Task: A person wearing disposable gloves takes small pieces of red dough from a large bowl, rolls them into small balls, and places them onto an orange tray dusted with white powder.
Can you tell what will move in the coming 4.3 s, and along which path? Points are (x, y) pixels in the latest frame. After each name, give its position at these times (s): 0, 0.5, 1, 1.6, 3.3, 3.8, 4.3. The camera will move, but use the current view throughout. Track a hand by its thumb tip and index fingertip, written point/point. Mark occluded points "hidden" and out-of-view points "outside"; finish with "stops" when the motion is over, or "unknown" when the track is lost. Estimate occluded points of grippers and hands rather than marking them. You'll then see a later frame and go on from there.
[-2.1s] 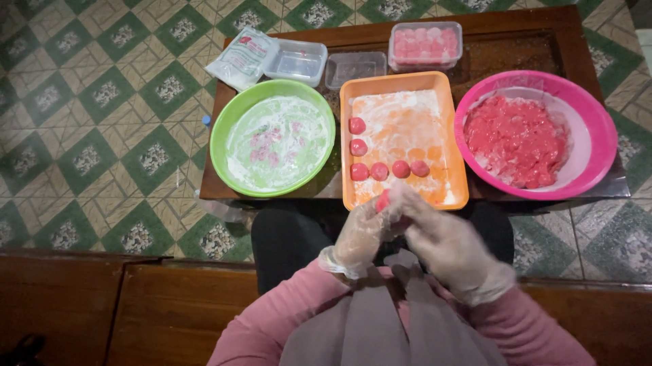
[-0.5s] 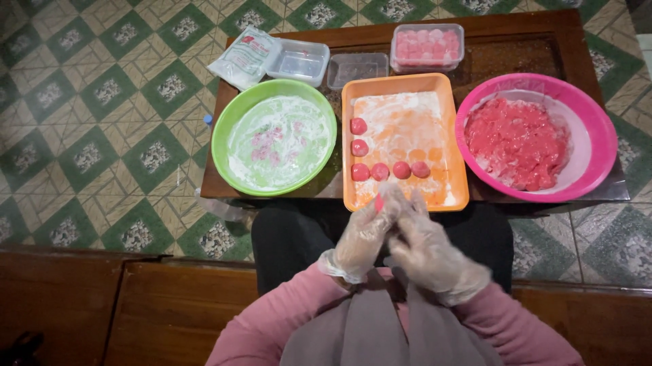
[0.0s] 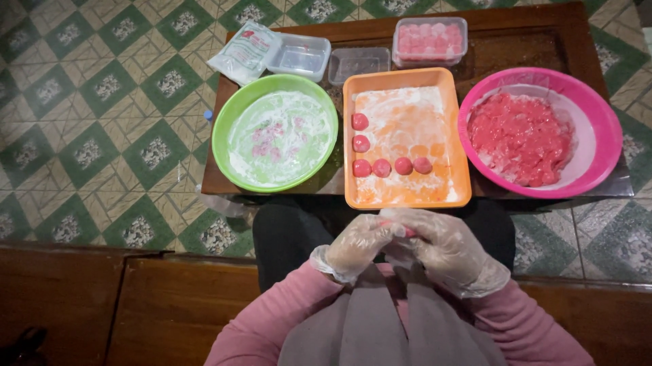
small red dough ball: (403, 230) (415, 221) (400, 192) (397, 226) (391, 213) (398, 217) hidden
left hand: (407, 219)/(408, 235) (391, 215)/(406, 222) (412, 205)/(419, 185) (410, 230)/(412, 235) (407, 233)/(415, 222) (399, 222)/(415, 212) (408, 227)/(414, 198)
right hand: (394, 235)/(387, 223) (432, 221)/(432, 211) (398, 192)/(399, 167) (391, 234)/(387, 217) (394, 216)/(387, 209) (376, 215)/(382, 168) (382, 203)/(378, 166)

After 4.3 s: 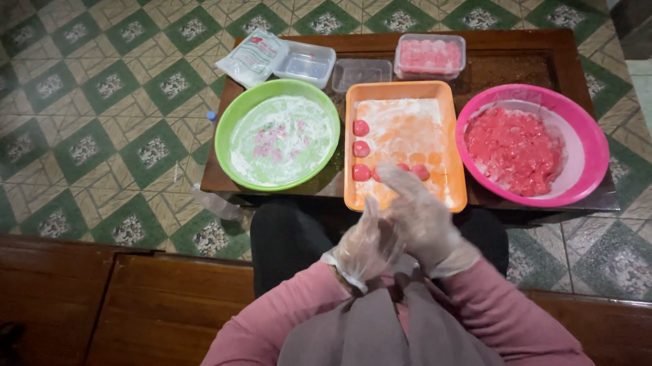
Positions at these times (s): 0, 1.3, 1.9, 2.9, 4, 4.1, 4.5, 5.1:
small red dough ball: hidden (380, 239) (436, 226) (426, 159) hidden hidden (397, 162) (393, 169)
left hand: (410, 240)/(417, 212) (341, 192)/(380, 185) (318, 148)/(311, 134) (352, 113)/(373, 114) (382, 159)/(401, 144) (380, 164)/(387, 130) (391, 135)/(402, 142) (376, 152)/(402, 151)
right hand: (385, 215)/(382, 179) (364, 247)/(361, 210) (429, 229)/(429, 215) (411, 168)/(419, 146) (397, 159)/(398, 144) (416, 159)/(425, 153) (384, 164)/(394, 129) (417, 150)/(416, 122)

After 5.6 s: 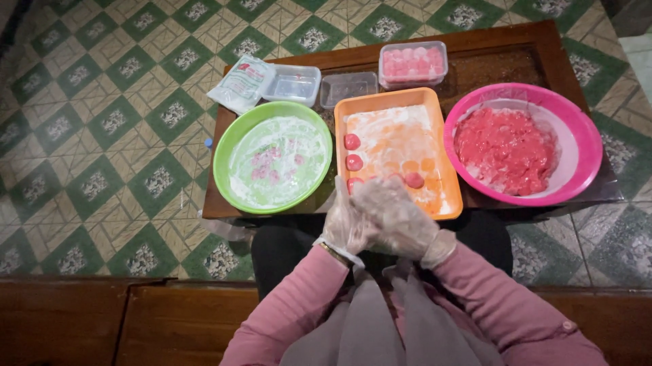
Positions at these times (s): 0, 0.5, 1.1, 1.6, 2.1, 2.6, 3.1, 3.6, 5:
small red dough ball: (375, 203) (365, 218) (385, 199) (364, 203) (398, 215) (418, 201) (432, 190) (432, 188) (432, 182)
left hand: (341, 177)/(364, 191) (327, 182)/(374, 176) (346, 180)/(377, 181) (343, 177)/(372, 175) (366, 191)/(382, 185) (348, 203)/(359, 197) (343, 212)/(354, 207) (341, 215)/(349, 211) (340, 218)/(348, 212)
right hand: (349, 233)/(360, 195) (355, 238)/(352, 207) (371, 214)/(375, 175) (360, 217)/(363, 181) (387, 214)/(386, 200) (424, 187)/(417, 186) (429, 194)/(427, 184) (441, 192)/(430, 190) (470, 181)/(466, 186)

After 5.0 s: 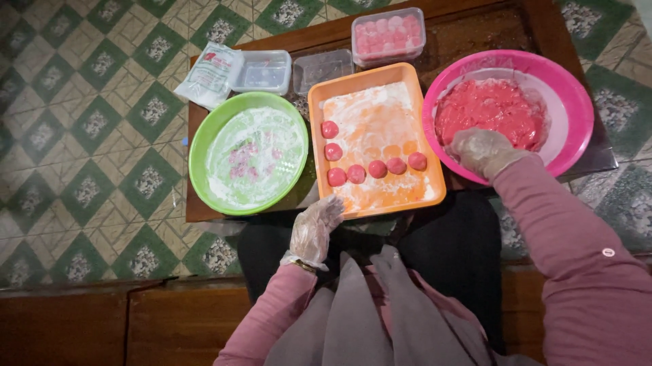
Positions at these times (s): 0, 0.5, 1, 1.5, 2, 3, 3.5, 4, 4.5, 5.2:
small red dough ball: hidden hidden hidden hidden hidden hidden (398, 150) (361, 203) hidden hidden
left hand: (324, 204)/(333, 197) (326, 203)/(337, 196) (330, 203)/(341, 197) (338, 207)/(348, 199) (333, 200)/(342, 197) (313, 208)/(327, 195) (334, 179)/(360, 180) (361, 181)/(368, 175) (334, 185)/(339, 187) (309, 167)/(371, 150)
right hand: (458, 153)/(455, 158) (469, 122)/(468, 118) (496, 121)/(478, 130) (446, 150)/(449, 146) (483, 129)/(488, 110) (498, 106)/(496, 96) (398, 160)/(395, 136) (336, 177)/(342, 150) (361, 193)/(361, 164) (347, 173)/(368, 151)

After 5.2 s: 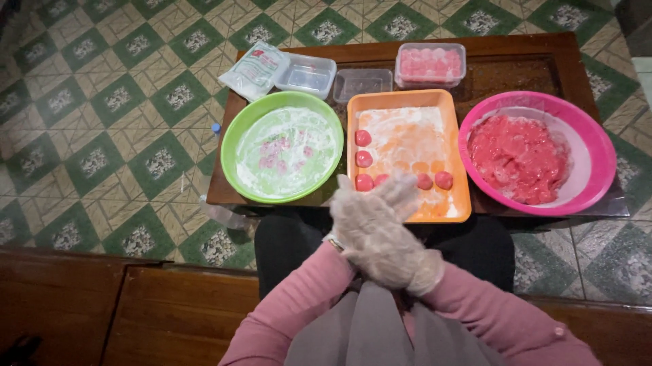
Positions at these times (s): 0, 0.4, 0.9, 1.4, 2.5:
left hand: (338, 177)/(399, 172) (329, 223)/(370, 186) (338, 228)/(355, 187) (395, 222)/(398, 212) (385, 201)/(393, 203)
right hand: (377, 188)/(399, 171) (371, 217)/(369, 188) (384, 196)/(407, 170) (381, 234)/(380, 211) (386, 218)/(389, 213)

